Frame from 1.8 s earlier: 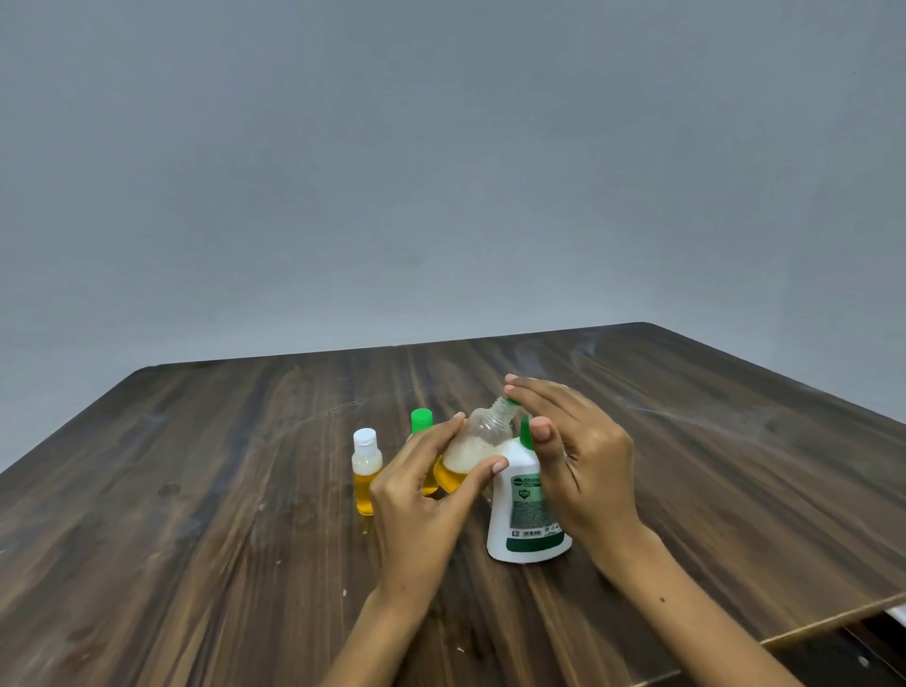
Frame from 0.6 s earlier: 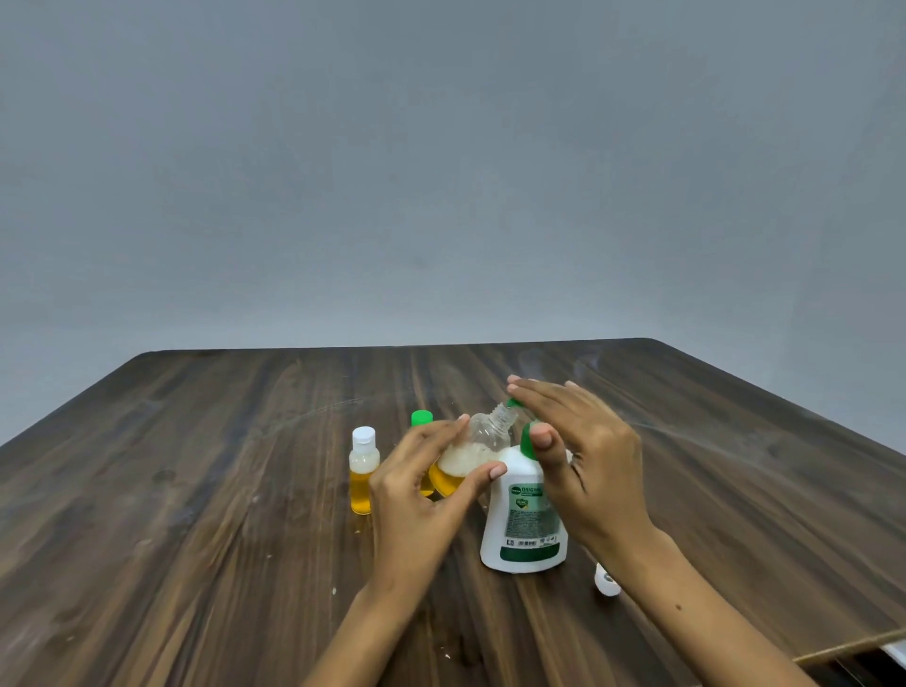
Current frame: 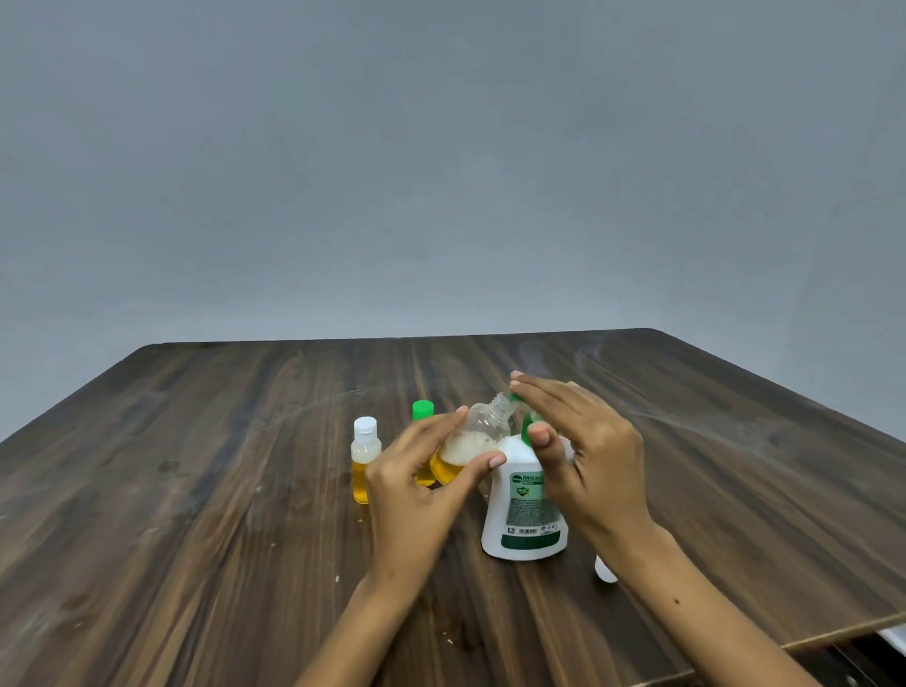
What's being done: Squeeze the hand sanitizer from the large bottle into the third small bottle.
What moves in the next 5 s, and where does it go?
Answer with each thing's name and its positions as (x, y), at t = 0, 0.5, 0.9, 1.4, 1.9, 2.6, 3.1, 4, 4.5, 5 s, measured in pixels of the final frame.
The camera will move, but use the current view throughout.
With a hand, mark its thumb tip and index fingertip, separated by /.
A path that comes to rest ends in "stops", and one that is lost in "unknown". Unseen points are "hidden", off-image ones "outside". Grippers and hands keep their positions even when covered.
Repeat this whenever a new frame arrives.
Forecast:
left hand: (500, 457)/(469, 408) (497, 456)/(467, 412) (499, 457)/(469, 412) (498, 457)/(469, 409) (498, 457)/(469, 409) (496, 458)/(467, 411) (496, 460)/(465, 409) (503, 452)/(470, 400) (501, 443)/(465, 389) (499, 451)/(468, 416)

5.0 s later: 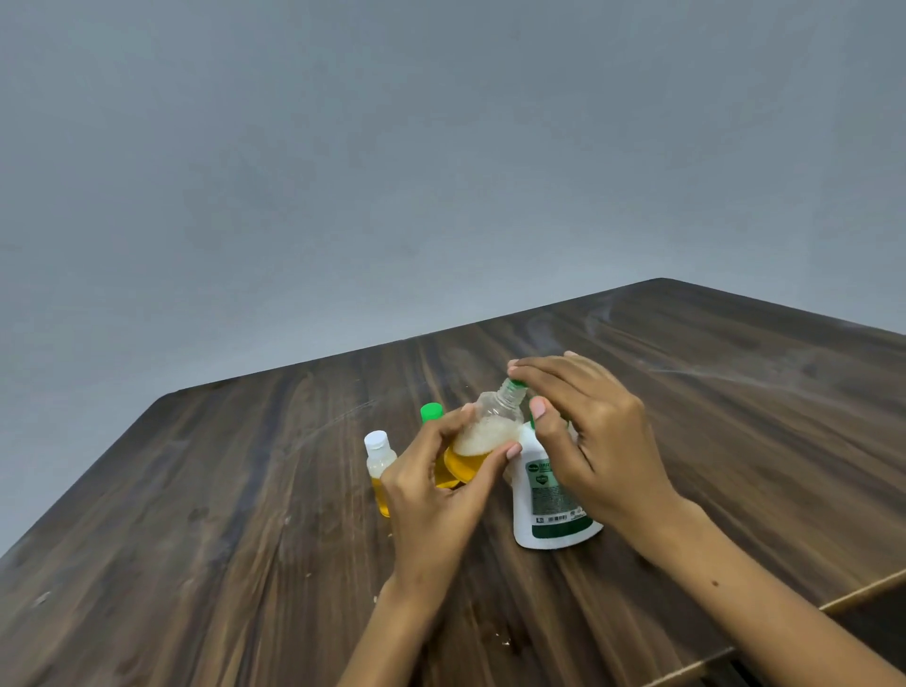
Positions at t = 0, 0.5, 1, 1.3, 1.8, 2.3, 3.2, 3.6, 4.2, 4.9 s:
right hand: (539, 390)/(513, 371) (552, 382)/(515, 371) (554, 397)/(522, 380) (546, 397)/(517, 377) (526, 415)/(513, 375) (511, 422)/(510, 373) (519, 411)/(507, 369) (523, 413)/(509, 369) stops

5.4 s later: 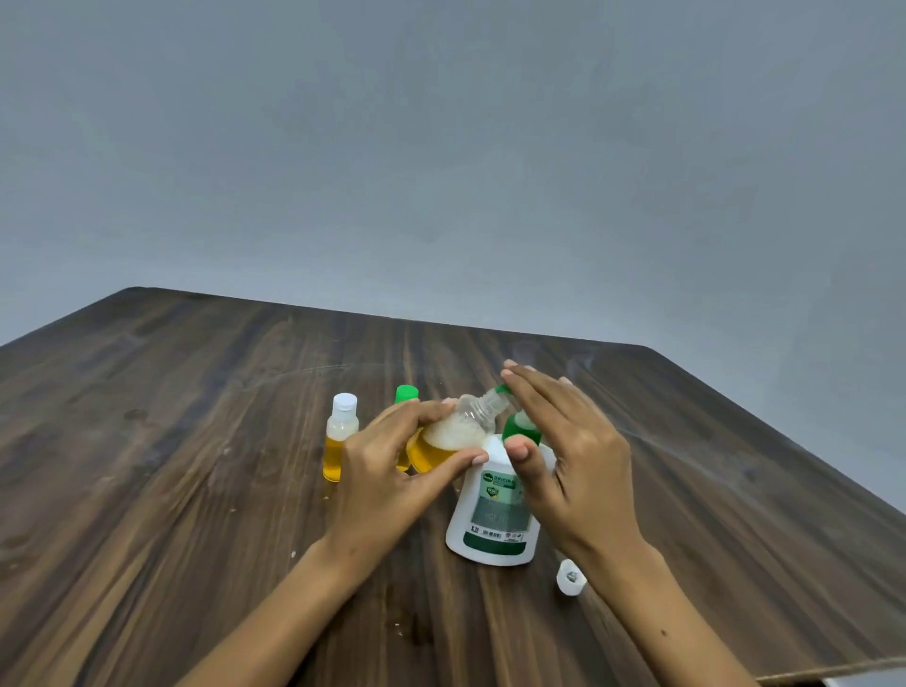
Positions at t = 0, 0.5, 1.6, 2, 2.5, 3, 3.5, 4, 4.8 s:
left hand: (478, 450)/(448, 407) (482, 452)/(451, 410) (480, 449)/(446, 408) (477, 443)/(449, 389) (485, 448)/(454, 393) (483, 450)/(457, 388) (480, 448)/(455, 388) (480, 451)/(454, 402) (481, 450)/(454, 400)
right hand: (514, 421)/(502, 372) (521, 418)/(501, 383) (521, 420)/(501, 386) (545, 406)/(506, 370) (529, 418)/(505, 374) (533, 413)/(503, 380) (530, 417)/(499, 387) (534, 420)/(502, 387) (535, 411)/(504, 379)

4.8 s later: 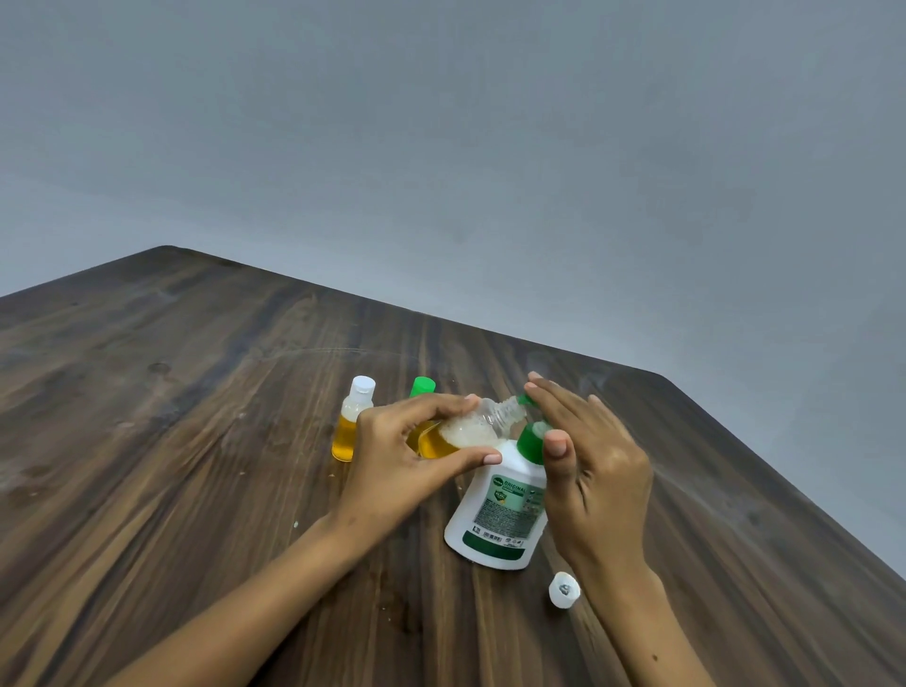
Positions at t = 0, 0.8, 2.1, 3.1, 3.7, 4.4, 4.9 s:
right hand: (560, 419)/(528, 384) (548, 426)/(523, 389) (562, 424)/(529, 387) (551, 424)/(526, 386) (534, 428)/(524, 394) (556, 416)/(531, 386) (555, 419)/(529, 391)

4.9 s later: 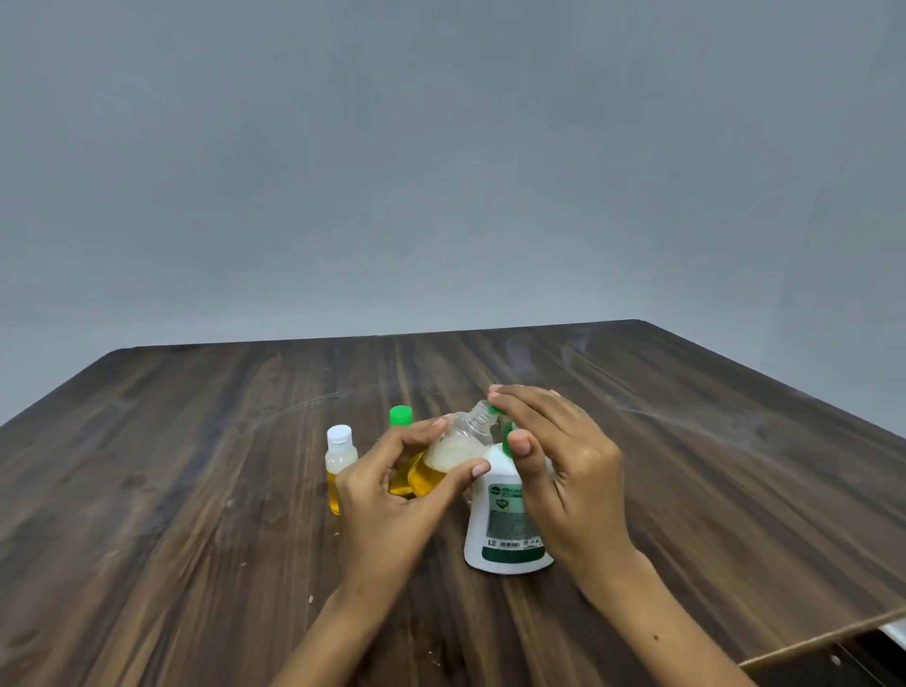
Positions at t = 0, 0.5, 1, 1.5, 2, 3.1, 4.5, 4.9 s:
right hand: (521, 417)/(496, 391) (519, 430)/(498, 397) (506, 432)/(497, 382) (498, 433)/(492, 389) (501, 444)/(494, 395) (496, 442)/(490, 397) (511, 421)/(493, 384) (516, 424)/(495, 384)

